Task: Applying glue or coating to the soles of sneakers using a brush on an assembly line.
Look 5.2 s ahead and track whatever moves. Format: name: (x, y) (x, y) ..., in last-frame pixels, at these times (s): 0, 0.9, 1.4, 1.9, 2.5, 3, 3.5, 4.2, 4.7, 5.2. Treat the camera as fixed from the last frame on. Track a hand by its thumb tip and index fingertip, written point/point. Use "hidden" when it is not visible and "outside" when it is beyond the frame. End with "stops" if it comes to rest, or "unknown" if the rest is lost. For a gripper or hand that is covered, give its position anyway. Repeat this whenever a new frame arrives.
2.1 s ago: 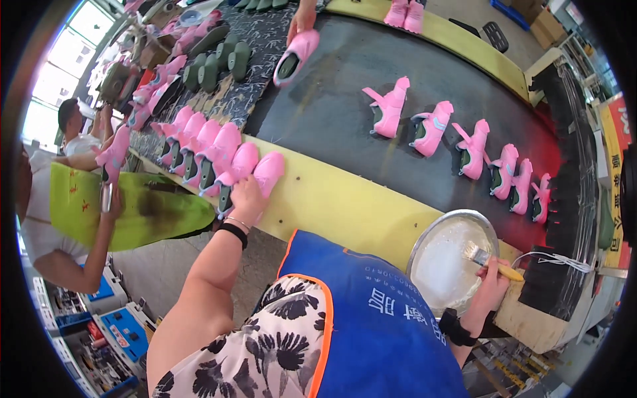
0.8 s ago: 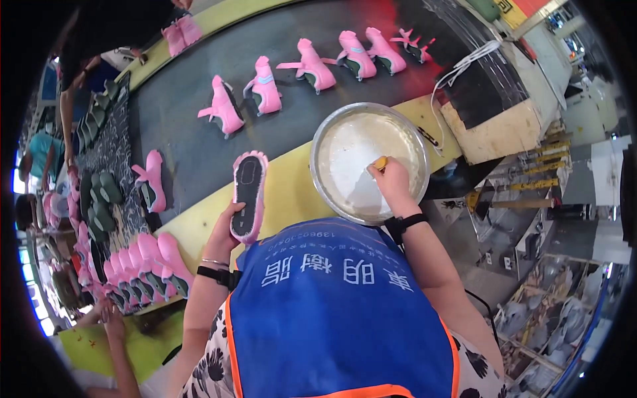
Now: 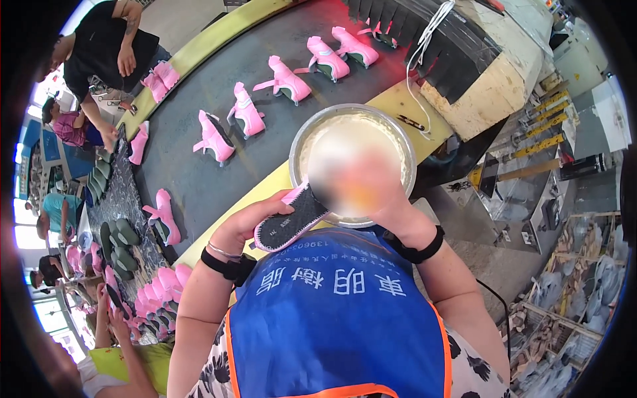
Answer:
yellow-handled glue brush: (356, 193) (359, 164) (363, 167) (343, 171) (349, 130) (337, 150) (350, 164) (367, 170) (351, 166) (341, 177)
pink sneaker: (292, 219) (296, 211) (293, 199) (290, 187) (287, 194) (279, 192) (236, 191) (203, 152) stops
pink sneaker: (165, 217) (165, 217) (165, 217) (165, 217) (165, 217) (165, 217) (165, 217) (165, 217) (179, 213) (217, 233)
left hand: (291, 208)/(307, 194) (280, 220)/(298, 195) (281, 220)/(284, 178) (280, 213)/(273, 170) (277, 221)/(272, 175) (267, 219)/(263, 176) (229, 204)/(245, 195) (199, 175)/(181, 168) (192, 215)/(178, 219) (216, 248)/(205, 247)
right hand: (342, 193)/(338, 186) (351, 166)/(357, 164) (352, 162)/(359, 167) (332, 167)/(339, 171) (338, 132)/(347, 138) (319, 150)/(329, 155) (340, 162)/(346, 162) (361, 164)/(366, 168) (343, 165)/(349, 167) (335, 179)/(344, 176)

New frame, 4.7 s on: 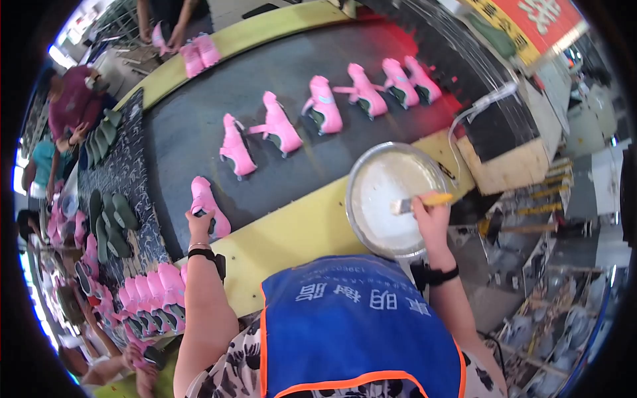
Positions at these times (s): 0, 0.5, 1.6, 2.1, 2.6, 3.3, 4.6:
yellow-handled glue brush: (421, 202) (398, 208) (422, 239) (416, 232) (422, 206) (432, 211) (434, 185)
pink sneaker: (207, 206) (256, 239) (380, 262) (379, 258) (385, 252) (381, 228) (375, 234)
left hand: (212, 210)/(192, 210) (242, 253)/(224, 248) (352, 257)/(358, 227) (342, 258)/(351, 235) (345, 265)/(352, 225) (347, 254)/(346, 205) (346, 259)/(349, 208)
right hand: (414, 200)/(418, 203) (392, 208)/(400, 208) (409, 238)/(411, 233) (412, 232)/(416, 228) (417, 204)/(422, 207) (425, 204)/(427, 211) (425, 184)/(431, 191)

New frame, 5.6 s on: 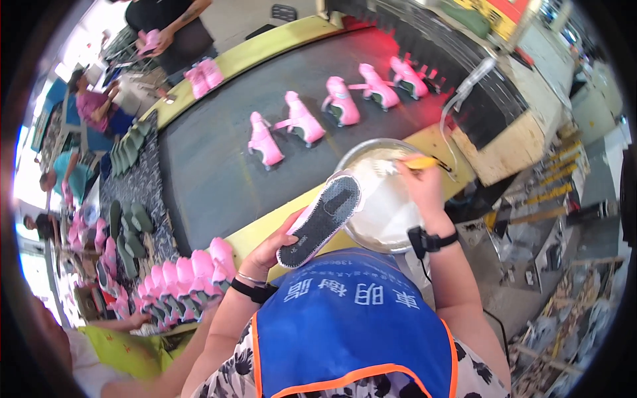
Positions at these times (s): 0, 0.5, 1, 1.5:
yellow-handled glue brush: (408, 164) (440, 199) (430, 199) (394, 183)
pink sneaker: (320, 220) (237, 182) (230, 162) (230, 162)
pink sneaker: (223, 262) (223, 262) (223, 262) (241, 241)
left hand: (294, 239)/(309, 210) (237, 182)/(230, 182) (248, 193)/(240, 186) (290, 260)/(276, 261)
right hand: (398, 165)/(402, 161) (438, 194)/(438, 196) (427, 195)/(429, 195) (391, 180)/(392, 179)

